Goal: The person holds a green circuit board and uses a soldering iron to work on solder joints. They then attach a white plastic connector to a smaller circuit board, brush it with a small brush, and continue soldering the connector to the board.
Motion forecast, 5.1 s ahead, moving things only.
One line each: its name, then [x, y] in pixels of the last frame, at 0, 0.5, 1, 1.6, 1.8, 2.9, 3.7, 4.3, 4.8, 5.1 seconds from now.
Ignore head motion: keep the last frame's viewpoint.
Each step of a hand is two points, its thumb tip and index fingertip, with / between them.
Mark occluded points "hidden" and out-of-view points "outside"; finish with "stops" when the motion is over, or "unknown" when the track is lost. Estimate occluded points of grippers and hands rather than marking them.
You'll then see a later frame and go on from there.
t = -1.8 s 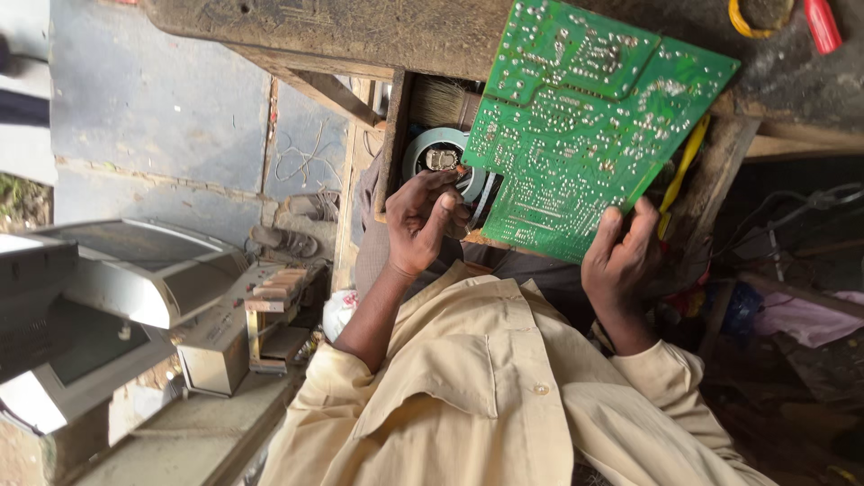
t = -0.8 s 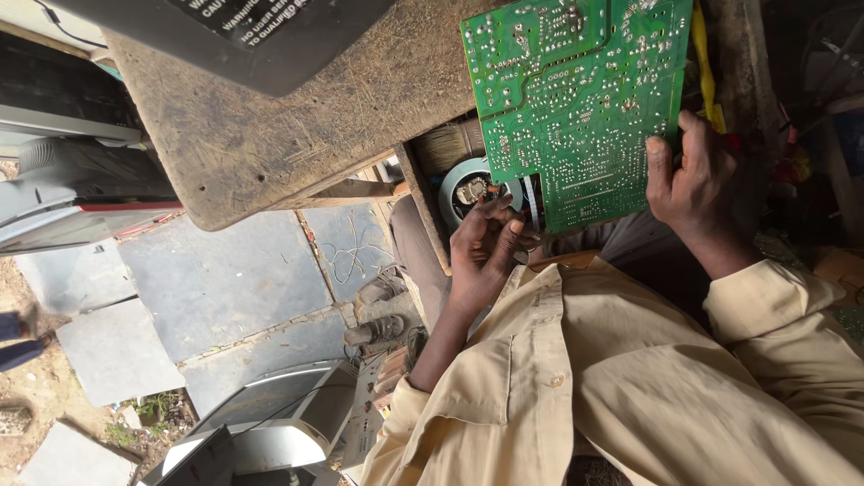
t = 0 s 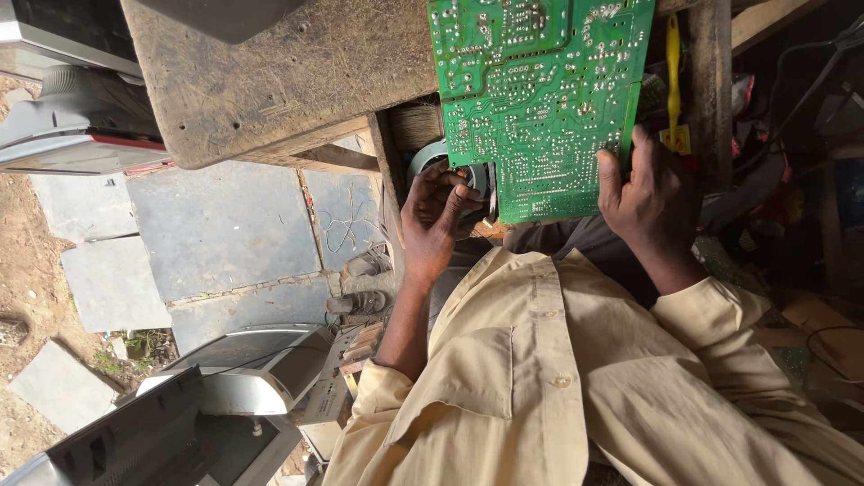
large green circuit board: [540, 97] [547, 102] [556, 101] [531, 182] [548, 179] [537, 180] [538, 184] [550, 200] [551, 192] [528, 182]
left hand: [463, 188]/[455, 165] [467, 192]/[461, 166] [487, 179]/[451, 124] [369, 176]/[454, 146] [366, 167]/[444, 133] [377, 160]/[450, 127] [369, 161]/[448, 134] [376, 161]/[466, 127] [411, 189]/[410, 151] [423, 232]/[458, 190]
right hand: [601, 153]/[633, 128] [607, 155]/[638, 127] [604, 161]/[639, 122] [655, 185]/[662, 186] [653, 189]/[633, 204] [646, 207]/[628, 209] [626, 225]/[614, 227] [651, 237]/[639, 208] [675, 172]/[641, 155] [622, 157]/[603, 124]

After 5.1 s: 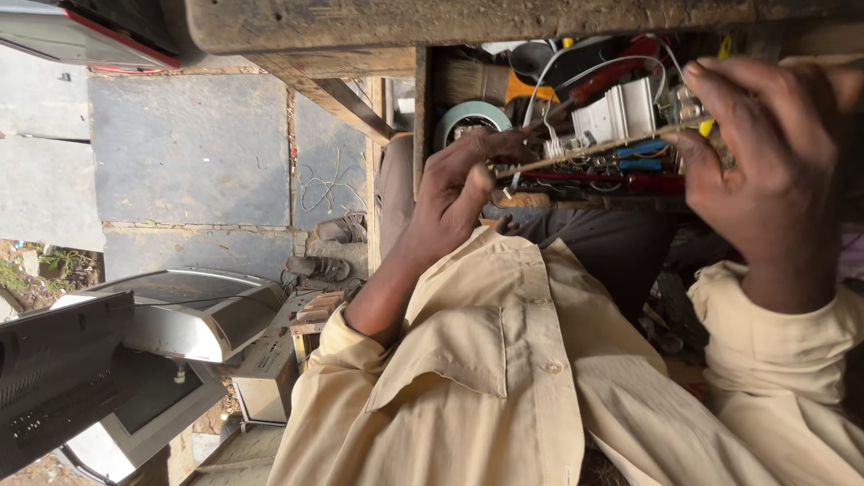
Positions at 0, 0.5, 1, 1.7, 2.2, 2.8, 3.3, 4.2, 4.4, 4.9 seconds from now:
large green circuit board: [601, 138] [614, 105] [571, 138] [606, 126] [606, 86] [604, 79] [614, 85] [620, 95] [624, 92] [608, 77]
left hand: [488, 163]/[521, 135] [483, 140]/[485, 87] [465, 167]/[461, 122] [472, 176]/[474, 143] [503, 144]/[521, 125] [533, 149]/[541, 123] [531, 147]/[554, 135] [554, 152]/[576, 148] [562, 146]/[582, 142] [528, 142]/[544, 142]
right hand: [692, 136]/[696, 91] [679, 69]/[654, 28] [617, 30]/[566, 16] [657, 179]/[709, 146] [708, 68]/[725, 29] [717, 35]/[725, 28] [714, 32]/[729, 33] [711, 36]/[723, 41] [712, 34]/[720, 38] [707, 17]/[731, 11]

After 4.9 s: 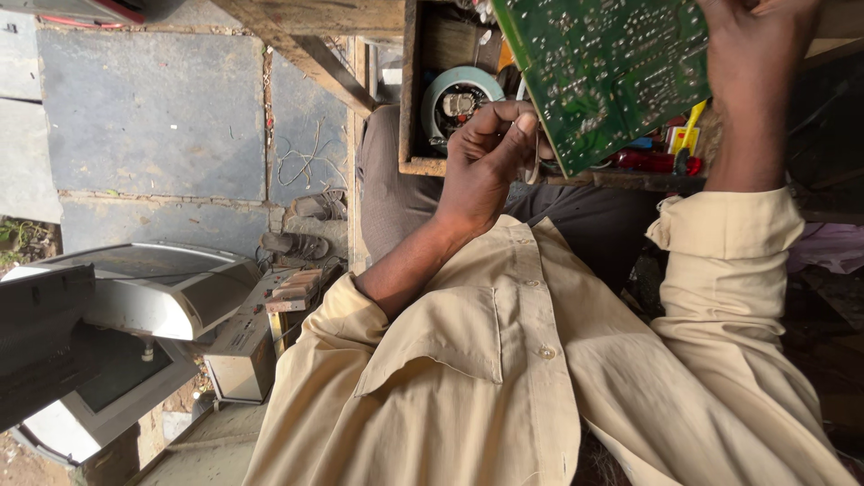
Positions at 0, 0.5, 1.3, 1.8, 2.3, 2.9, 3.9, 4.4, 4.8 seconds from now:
large green circuit board: [607, 57] [603, 71] [615, 118] [586, 110] [600, 117] stops
soldering iron with black handle: hidden hidden hidden hidden hidden [685, 181] [670, 177] [665, 177] [660, 176]
left hand: [525, 121]/[542, 122] [524, 138]/[532, 129] [523, 167]/[530, 165] [507, 167]/[510, 158] [512, 162]/[509, 160] [514, 163]/[513, 157] [514, 167]/[513, 167] stops
right hand: outside [730, 11]/[743, 25] [689, 111]/[718, 77] outside [834, 124]/[842, 119] [743, 176]/[743, 180] [711, 173]/[723, 171] [696, 173]/[707, 168] [688, 173]/[698, 168]

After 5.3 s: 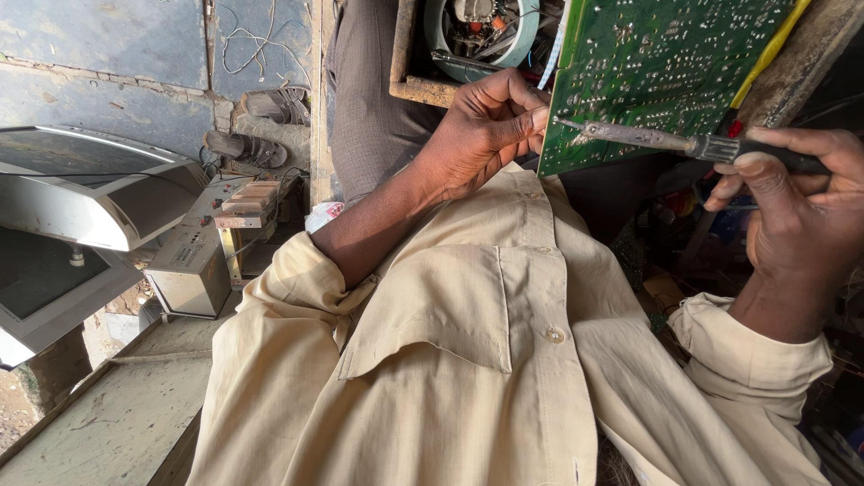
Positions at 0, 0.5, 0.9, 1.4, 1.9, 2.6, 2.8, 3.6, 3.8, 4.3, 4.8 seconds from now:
soldering iron with black handle: [706, 147] [704, 139] [703, 137] [700, 135] [697, 142] [682, 151] [679, 154] [682, 161] [681, 161] [695, 154] [686, 161]
left hand: [539, 116]/[538, 115] [538, 118]/[536, 117] [538, 118]/[535, 116] [537, 117]/[534, 115] [536, 115]/[531, 113] [528, 106]/[520, 111] [527, 108]/[526, 107] [533, 111]/[540, 94] [534, 119]/[542, 99] [535, 125]/[545, 108] [531, 121]/[541, 108]
right hand: [748, 152]/[759, 144] [753, 145]/[767, 133] [750, 140]/[764, 129] [745, 136]/[756, 127] [737, 141]/[747, 139] [721, 148]/[728, 152] [722, 156]/[726, 160] [734, 162]/[728, 168] [730, 168]/[730, 168] [745, 156]/[752, 149] [732, 169]/[742, 162]

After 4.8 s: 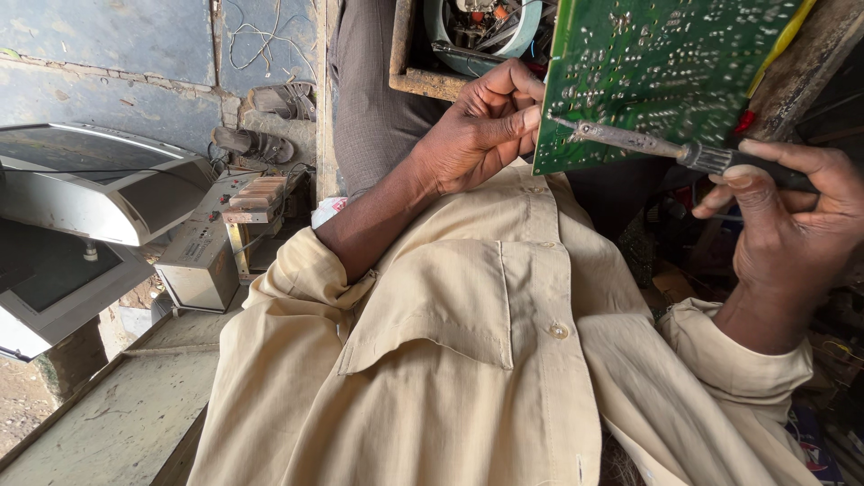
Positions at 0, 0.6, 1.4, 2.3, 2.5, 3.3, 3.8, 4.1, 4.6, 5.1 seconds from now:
soldering iron with black handle: [691, 155] [695, 159] [694, 155] [689, 164] [689, 166] [685, 171] [677, 188] [658, 199] [644, 203] [660, 186]
left hand: [533, 115]/[543, 102] [540, 119]/[553, 107] [543, 118]/[544, 109] [545, 115]/[552, 107] [547, 113]/[552, 103] [544, 115]/[546, 112] [541, 115]/[559, 105] [542, 117]/[557, 112] [541, 116]/[547, 115] [539, 116]/[555, 111]
right hand: [739, 163]/[749, 156] [739, 159]/[745, 162] [744, 152]/[753, 151] [727, 184]/[760, 165] [726, 192]/[756, 174] [710, 199]/[741, 188] [701, 213]/[712, 202] [674, 228]/[682, 214] [660, 230]/[663, 216] [687, 211]/[688, 196]

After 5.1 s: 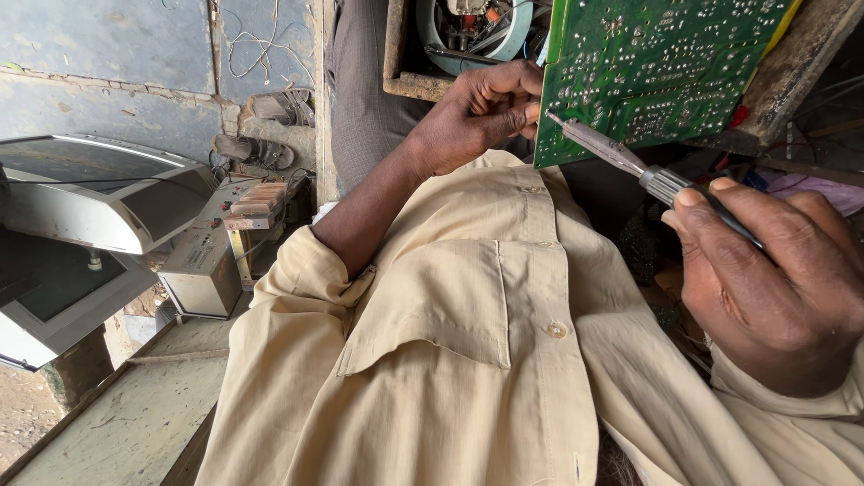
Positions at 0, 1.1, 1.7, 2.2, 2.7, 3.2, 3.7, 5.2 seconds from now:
soldering iron with black handle: [657, 181] [663, 184] [686, 186] [678, 189] [651, 211] [637, 218] [637, 219] [664, 202]
left hand: [536, 113]/[552, 107] [528, 105]/[538, 95] [535, 104]/[550, 96] [537, 109]/[548, 100] [532, 110]/[547, 99] [532, 114]/[547, 102] [535, 114]/[547, 105] [545, 117]/[552, 115]
right hand: [685, 206]/[686, 190] [688, 215]/[700, 200] [705, 216]/[730, 205] [695, 219]/[719, 209] [672, 240]/[671, 232] [650, 247]/[655, 237] [651, 242]/[650, 238] [677, 241]/[693, 221]

